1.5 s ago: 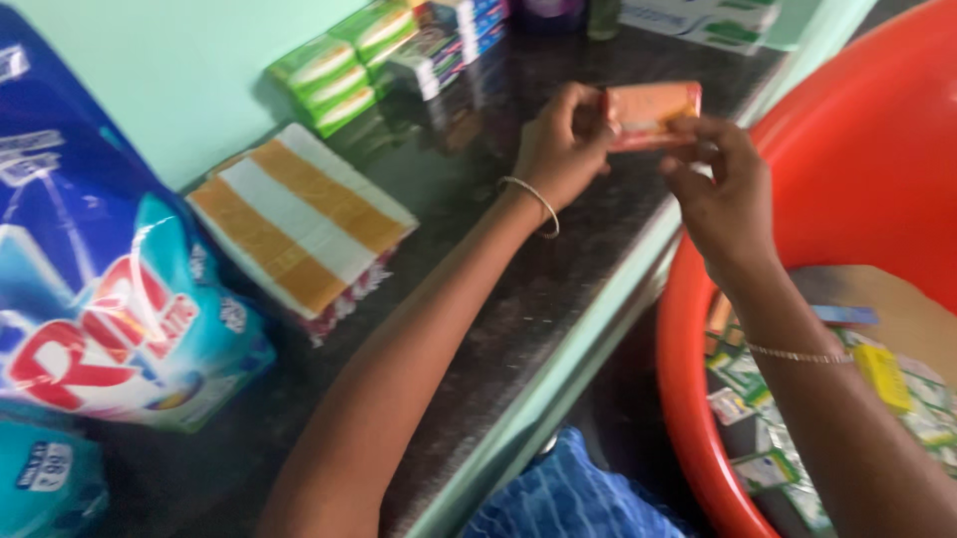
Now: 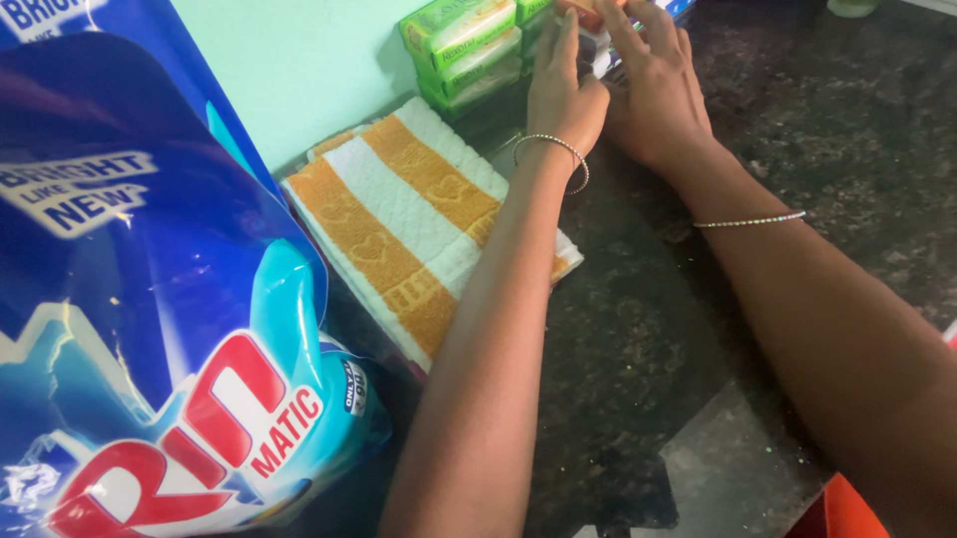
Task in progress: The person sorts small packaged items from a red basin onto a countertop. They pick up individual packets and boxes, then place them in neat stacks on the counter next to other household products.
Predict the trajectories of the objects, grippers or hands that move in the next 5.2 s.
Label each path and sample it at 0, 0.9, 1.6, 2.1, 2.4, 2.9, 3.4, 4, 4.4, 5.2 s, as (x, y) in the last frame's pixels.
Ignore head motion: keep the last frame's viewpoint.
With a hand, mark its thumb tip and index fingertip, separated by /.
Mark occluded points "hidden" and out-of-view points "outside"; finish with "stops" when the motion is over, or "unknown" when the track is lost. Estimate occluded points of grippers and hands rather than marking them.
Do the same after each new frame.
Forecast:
peach-orange soap bar: (588, 10) outside outside stops
left hand: (589, 79)/(568, 8) (598, 78)/(580, 16) (621, 60)/outside (866, 204)/(744, 131) outside/(902, 236) outside outside outside outside outside
right hand: (600, 95)/outside (610, 80)/(633, 19) (625, 86)/(650, 26) (690, 266)/(695, 178) (781, 390)/(845, 293) outside outside outside outside outside

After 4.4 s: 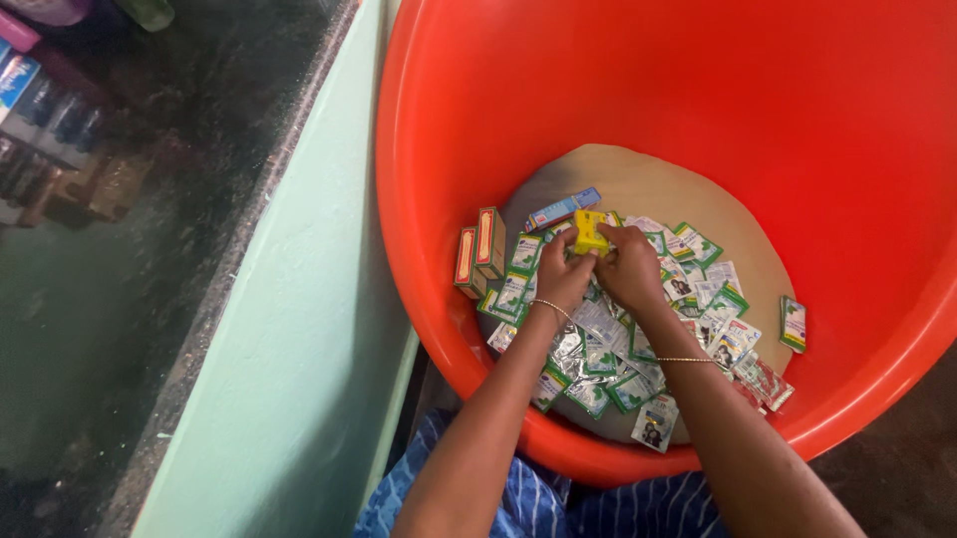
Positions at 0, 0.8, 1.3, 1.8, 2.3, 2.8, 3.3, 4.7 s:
yellow Cinthol soap bar: (592, 232) (486, 222) (122, 148) outside outside outside outside hidden
left hand: (593, 251)/(579, 230) (502, 224)/(491, 203) (186, 138)/(179, 105) outside outside outside outside outside
right hand: (598, 256)/(602, 226) (505, 264)/(503, 226) (196, 201)/(194, 102) outside outside outside outside outside

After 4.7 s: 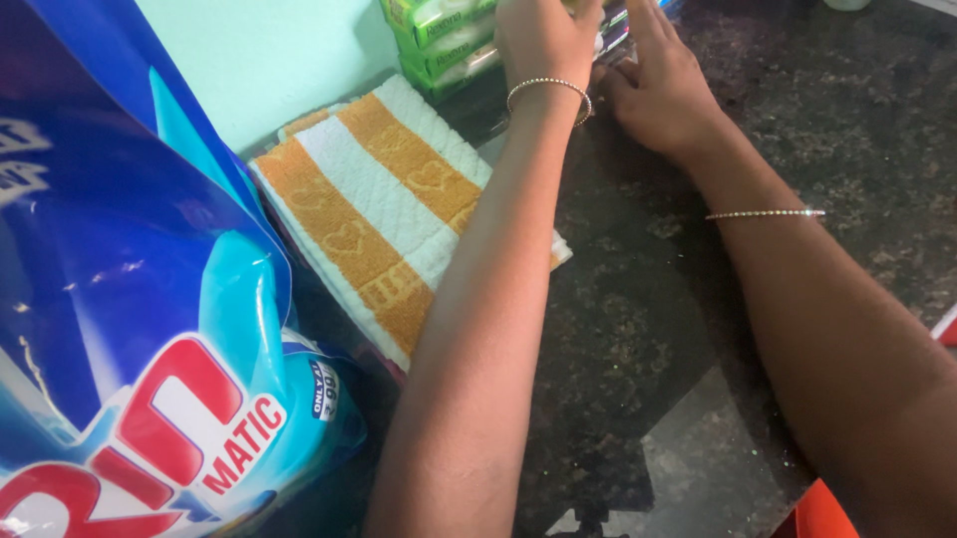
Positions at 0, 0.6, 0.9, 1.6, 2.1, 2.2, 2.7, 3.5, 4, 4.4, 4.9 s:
left hand: outside/(565, 3) (602, 13)/outside (580, 12)/outside (601, 147)/(546, 101) (581, 164)/(524, 107) (654, 191)/(596, 121) outside (911, 382)/(887, 360) (910, 371)/(898, 340) outside/(945, 351) outside
right hand: (597, 75)/outside (608, 57)/outside (605, 81)/(644, 2) (674, 234)/(701, 154) (821, 387)/(835, 287) (909, 413)/(929, 325) outside outside (910, 359)/(937, 309) outside outside

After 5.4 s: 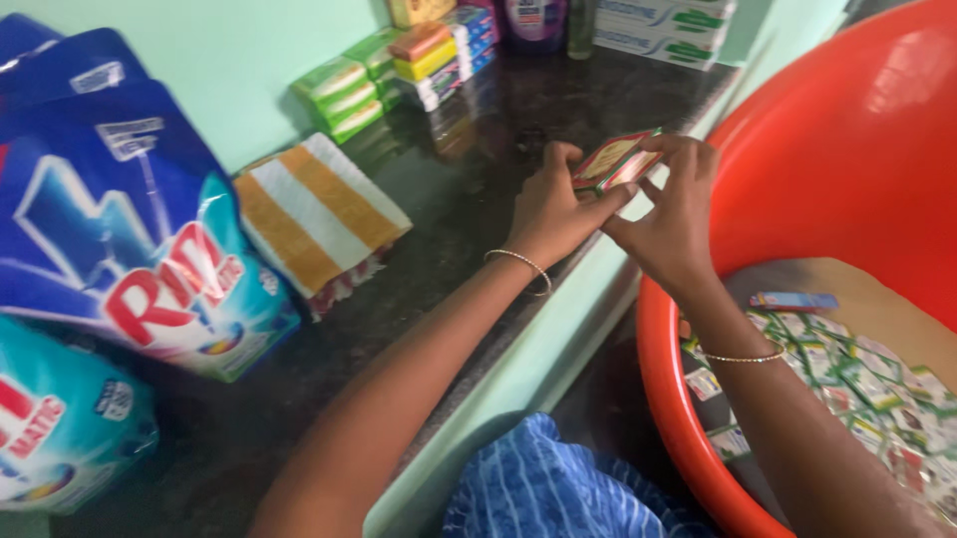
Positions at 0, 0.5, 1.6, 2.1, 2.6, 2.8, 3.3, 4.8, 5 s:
red and green soap box: (616, 161) (431, 149) (362, 124) (360, 122) (360, 125) (361, 136) (367, 140) (382, 131) (382, 131)
red and green soap box: (686, 327) (686, 327) hidden hidden hidden hidden hidden hidden (683, 300)
left hand: (628, 195)/(573, 157) (439, 183)/(401, 138) (361, 150)/(326, 130) (359, 149)/(322, 129) (357, 150)/(323, 133) (356, 147)/(337, 138) (355, 142)/(348, 147) (695, 296)/(674, 301) (670, 321)/(642, 316)
right hand: (603, 207)/(646, 144) (468, 205)/(459, 169) (406, 161)/(388, 133) (407, 160)/(386, 133) (406, 161)/(384, 133) (401, 157)/(382, 132) (409, 155)/(406, 136) (716, 329)/(738, 293) (701, 338)/(724, 296)

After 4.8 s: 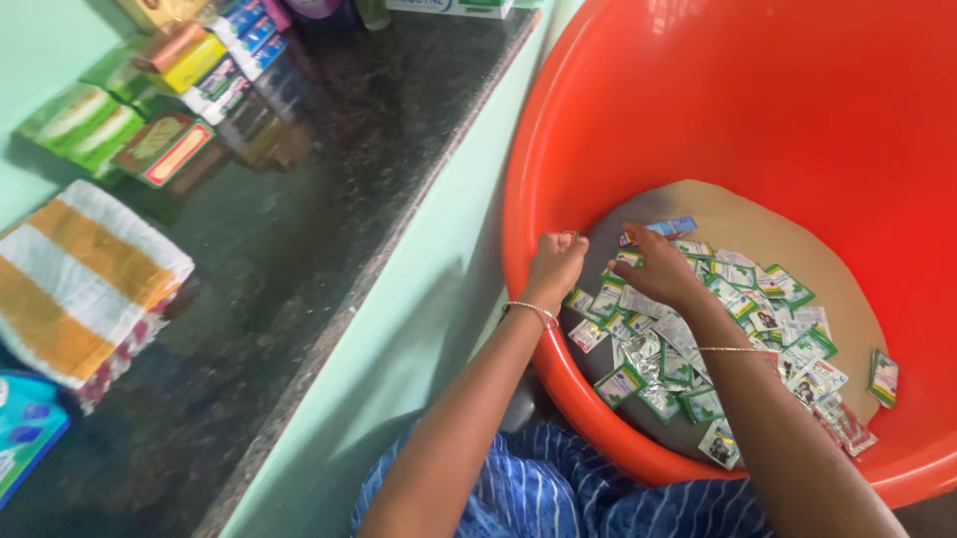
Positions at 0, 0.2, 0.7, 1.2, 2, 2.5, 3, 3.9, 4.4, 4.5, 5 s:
red and green soap box: hidden (567, 252) (579, 242) (574, 238) (605, 213) (521, 145) (346, 124) (183, 115) stops
left hand: (584, 240)/(569, 248) (573, 266)/(549, 266) (588, 273)/(561, 256) (586, 271)/(560, 248) (580, 238)/(570, 215) (503, 180)/(483, 140) (309, 156)/(286, 118) (164, 162)/(112, 146) (163, 163)/(95, 136) (163, 164)/(94, 137) (172, 164)/(119, 143)
right hand: (609, 269)/(626, 226) (603, 277)/(619, 229) (593, 267)/(592, 217) (569, 252)/(587, 213) (628, 226)/(629, 198) (543, 164)/(552, 127) (369, 152)/(364, 111) (227, 129)/(215, 107) (229, 152)/(194, 118) stops

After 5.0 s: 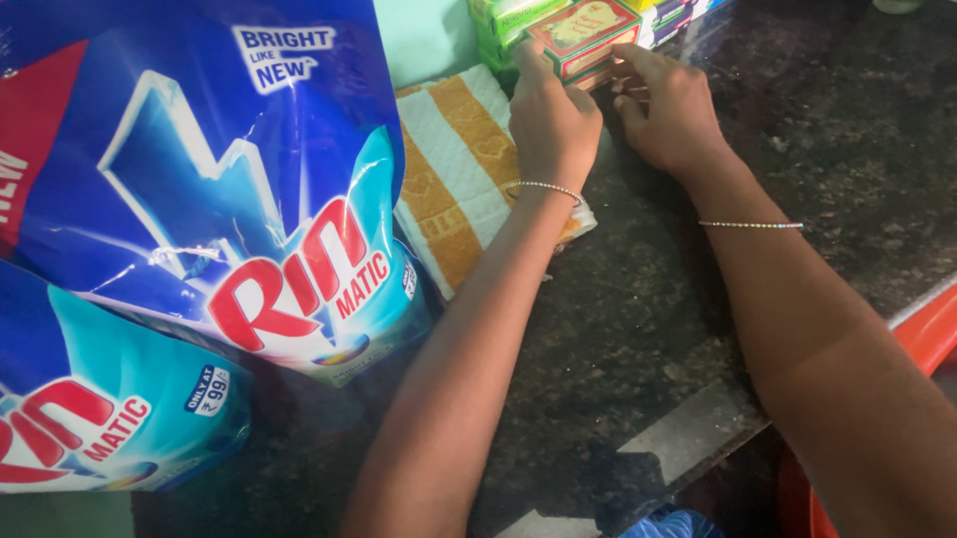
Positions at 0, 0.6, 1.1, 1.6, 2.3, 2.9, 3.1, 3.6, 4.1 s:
red and green soap box: (585, 34) (607, 27) (541, 52) stops
left hand: (569, 85)/(541, 41) (598, 72)/(550, 14) (734, 133)/(772, 80) outside outside (951, 404)/(941, 380) (952, 390)/(931, 366) outside outside
right hand: (626, 99)/(616, 47) (631, 107)/(649, 50) (650, 282)/(676, 219) (886, 485)/(901, 427) outside outside outside outside outside

